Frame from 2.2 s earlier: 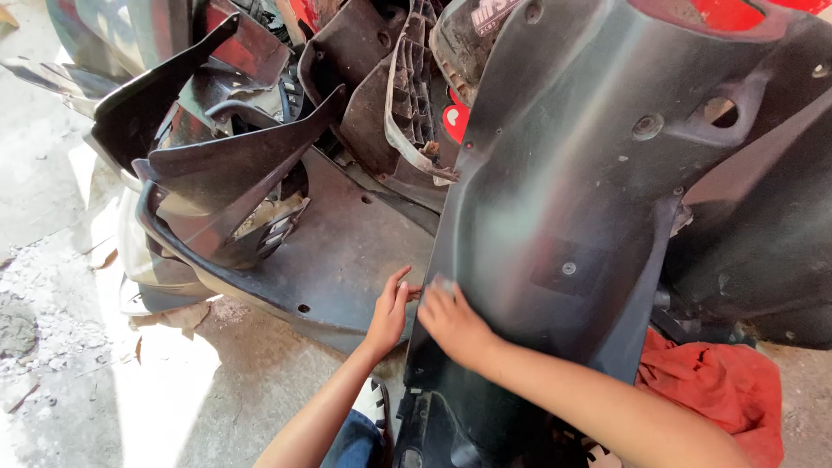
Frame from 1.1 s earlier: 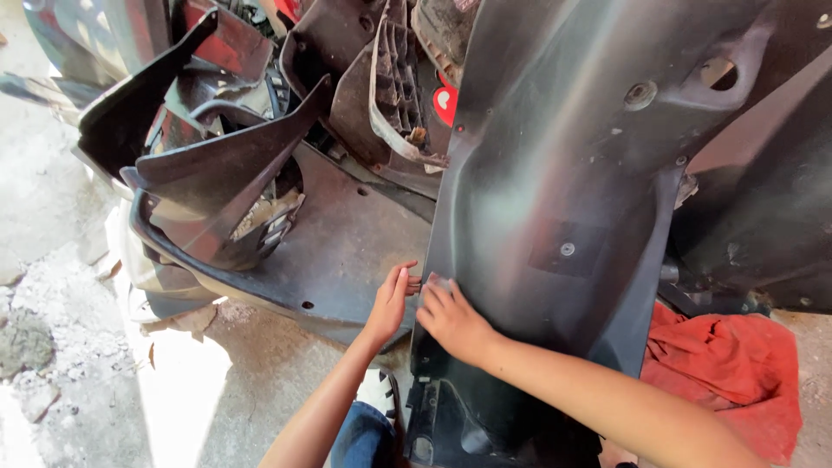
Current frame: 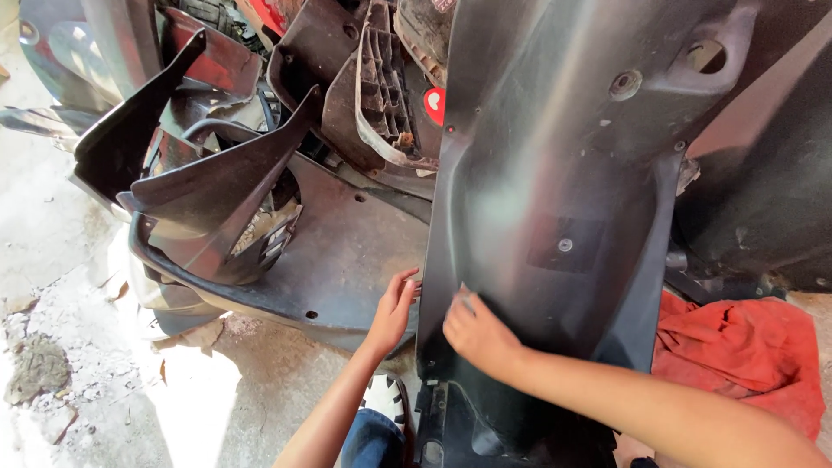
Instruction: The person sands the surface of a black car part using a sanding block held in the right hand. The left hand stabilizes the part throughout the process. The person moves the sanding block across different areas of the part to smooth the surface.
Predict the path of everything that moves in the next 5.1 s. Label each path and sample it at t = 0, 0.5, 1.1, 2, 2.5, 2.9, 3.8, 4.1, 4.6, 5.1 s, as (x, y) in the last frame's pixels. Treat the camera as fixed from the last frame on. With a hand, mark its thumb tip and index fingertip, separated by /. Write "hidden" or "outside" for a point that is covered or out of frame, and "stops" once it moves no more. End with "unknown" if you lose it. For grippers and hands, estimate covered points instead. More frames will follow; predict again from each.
large black plastic body panel: (567, 220) (565, 223) (551, 227) stops
small folded sandpaper pad: (464, 296) (473, 303) (488, 268) (472, 264) (467, 297) (469, 280) (476, 271) (466, 332) (480, 311) (526, 290)
left hand: (411, 283)/(417, 270) (444, 308)/(446, 271) (445, 319)/(444, 281) (443, 318)/(443, 280) (443, 319)/(442, 282) (443, 319)/(443, 282) (442, 317)/(442, 279) (441, 318)/(440, 280) (456, 329)/(449, 286) (466, 343)/(459, 292)
right hand: (460, 340)/(455, 316) (478, 358)/(469, 327) (483, 313)/(478, 292) (474, 310)/(465, 281) (473, 335)/(465, 310) (471, 323)/(465, 296) (487, 291)/(486, 272) (477, 365)/(471, 347) (489, 340)/(475, 315) (530, 321)/(515, 293)

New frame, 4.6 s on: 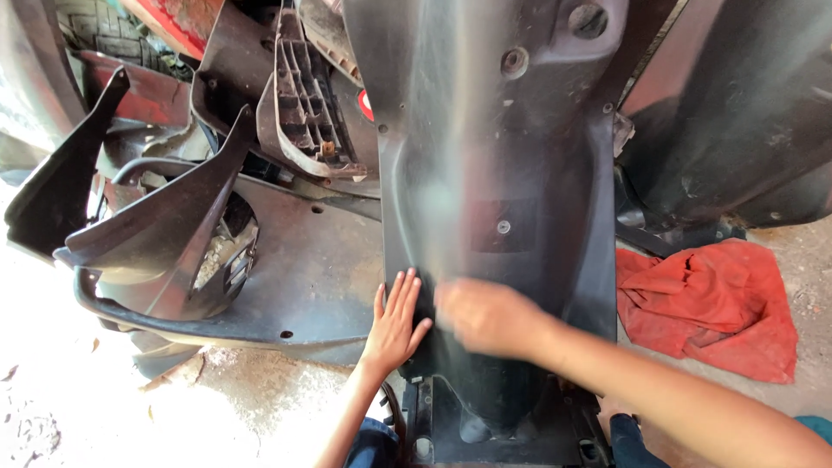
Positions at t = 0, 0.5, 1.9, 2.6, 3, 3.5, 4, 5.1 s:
small folded sandpaper pad: (445, 299) (483, 272) (478, 279) (499, 319) (510, 277) (495, 293) (471, 321) (499, 367)
left hand: (429, 320)/(415, 279) (441, 332)/(426, 283) (460, 337)/(437, 266) (454, 334)/(426, 268) (454, 332)/(425, 267) (454, 331)/(425, 266) (449, 322)/(427, 267) (446, 318)/(425, 269)
right hand: (457, 326)/(440, 304) (492, 301)/(472, 276) (492, 309)/(472, 290) (512, 350)/(492, 337) (520, 311)/(498, 295) (508, 329)/(485, 311) (487, 358)/(467, 338) (529, 388)/(502, 388)

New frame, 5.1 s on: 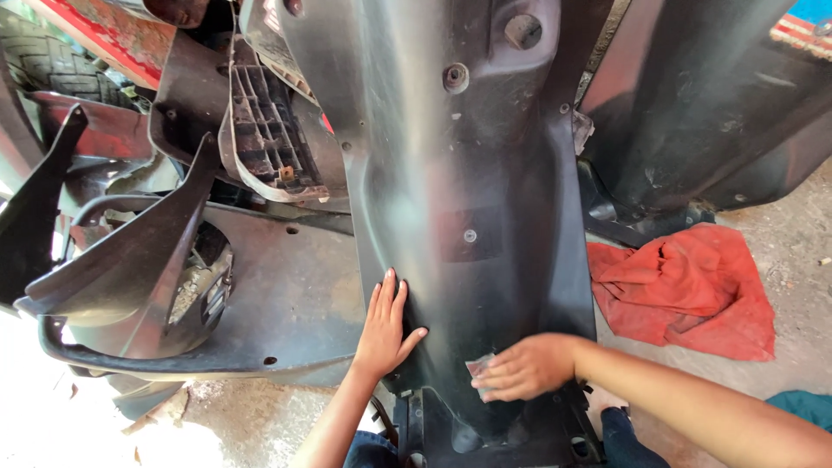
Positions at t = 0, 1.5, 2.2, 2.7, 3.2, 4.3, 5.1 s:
large black plastic body panel: (467, 212) (450, 220) (462, 212) (459, 216) (457, 214) (460, 207) (453, 202)
small folded sandpaper pad: (482, 373) (463, 342) (477, 363) (479, 343) (474, 345) (496, 275) (466, 379)
left hand: (426, 329)/(401, 282) (453, 271)/(445, 221) (471, 257)/(463, 217) (464, 260)/(457, 222) (463, 263)/(457, 226) (437, 253)/(415, 221) (420, 247)/(397, 213)
right hand: (512, 391)/(486, 394) (477, 376)/(458, 367) (490, 384)/(470, 373) (484, 372)/(468, 358) (482, 374)/(465, 362) (492, 317)/(473, 306) (484, 403)/(464, 389)

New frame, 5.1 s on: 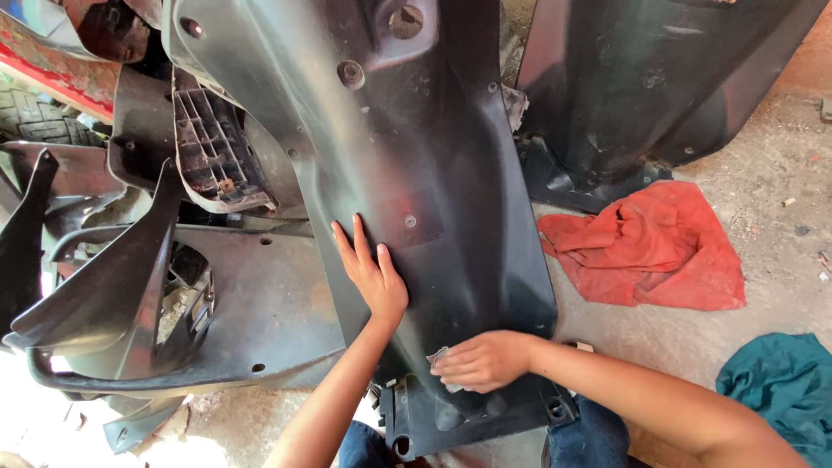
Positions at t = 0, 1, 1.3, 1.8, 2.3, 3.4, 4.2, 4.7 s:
small folded sandpaper pad: (445, 367) (460, 344) (465, 258) (463, 260) (457, 276) (452, 289) (490, 220) (486, 228)
right hand: (465, 387)/(443, 376) (481, 364)/(457, 361) (466, 290)/(451, 270) (464, 292)/(448, 274) (467, 298)/(450, 283) (459, 328)/(447, 319) (483, 242)/(491, 205) (477, 247)/(491, 216)

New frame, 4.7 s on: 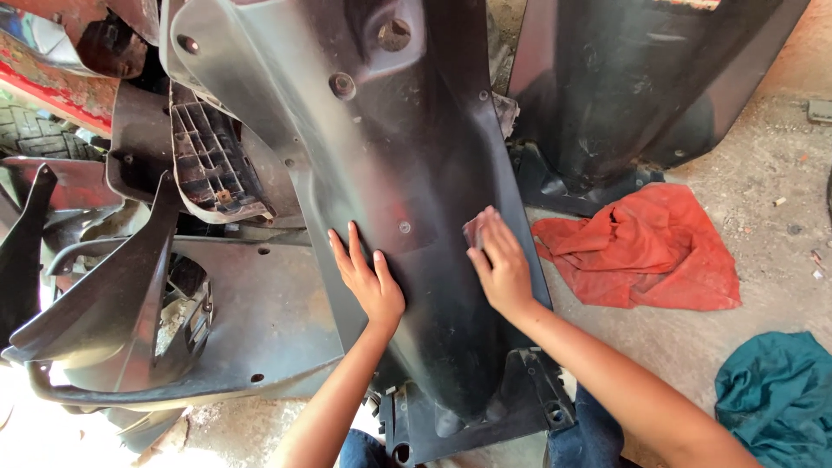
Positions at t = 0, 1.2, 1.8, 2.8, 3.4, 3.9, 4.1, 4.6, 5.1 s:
small folded sandpaper pad: (478, 230) (487, 254) (466, 307) (477, 275) (491, 234) (473, 237) (493, 215) (492, 201) (471, 215)
right hand: (470, 250)/(482, 219) (483, 269)/(488, 241) (459, 335)/(456, 304) (471, 299)/(477, 269) (487, 247)/(496, 220) (466, 263)/(466, 231) (485, 237)/(485, 211) (485, 216)/(490, 187) (464, 236)/(474, 204)

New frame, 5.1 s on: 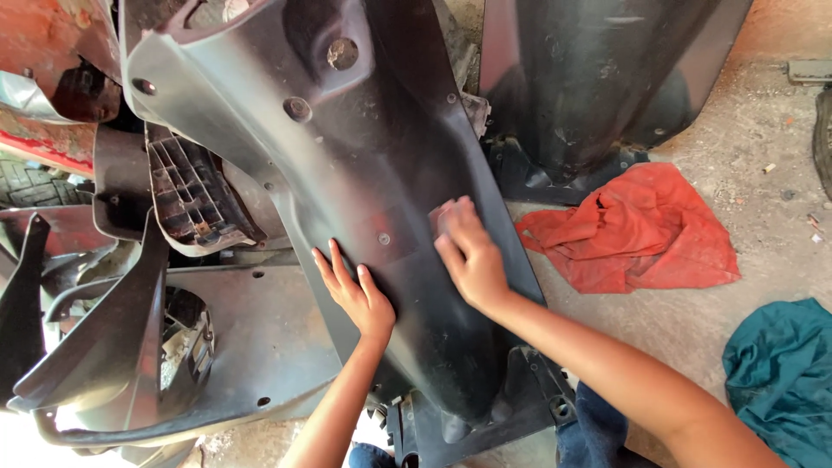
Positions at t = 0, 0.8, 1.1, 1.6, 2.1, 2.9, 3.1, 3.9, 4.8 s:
small folded sandpaper pad: (447, 218) (458, 190) (457, 189) (456, 172) (440, 183) (464, 213) (442, 250) (418, 237) (456, 249)
right hand: (442, 240)/(448, 207) (455, 206)/(461, 179) (454, 209)/(454, 180) (459, 185)/(460, 160) (435, 205)/(436, 172) (464, 228)/(466, 201) (436, 276)/(435, 242) (420, 257)/(412, 228) (452, 278)/(449, 246)

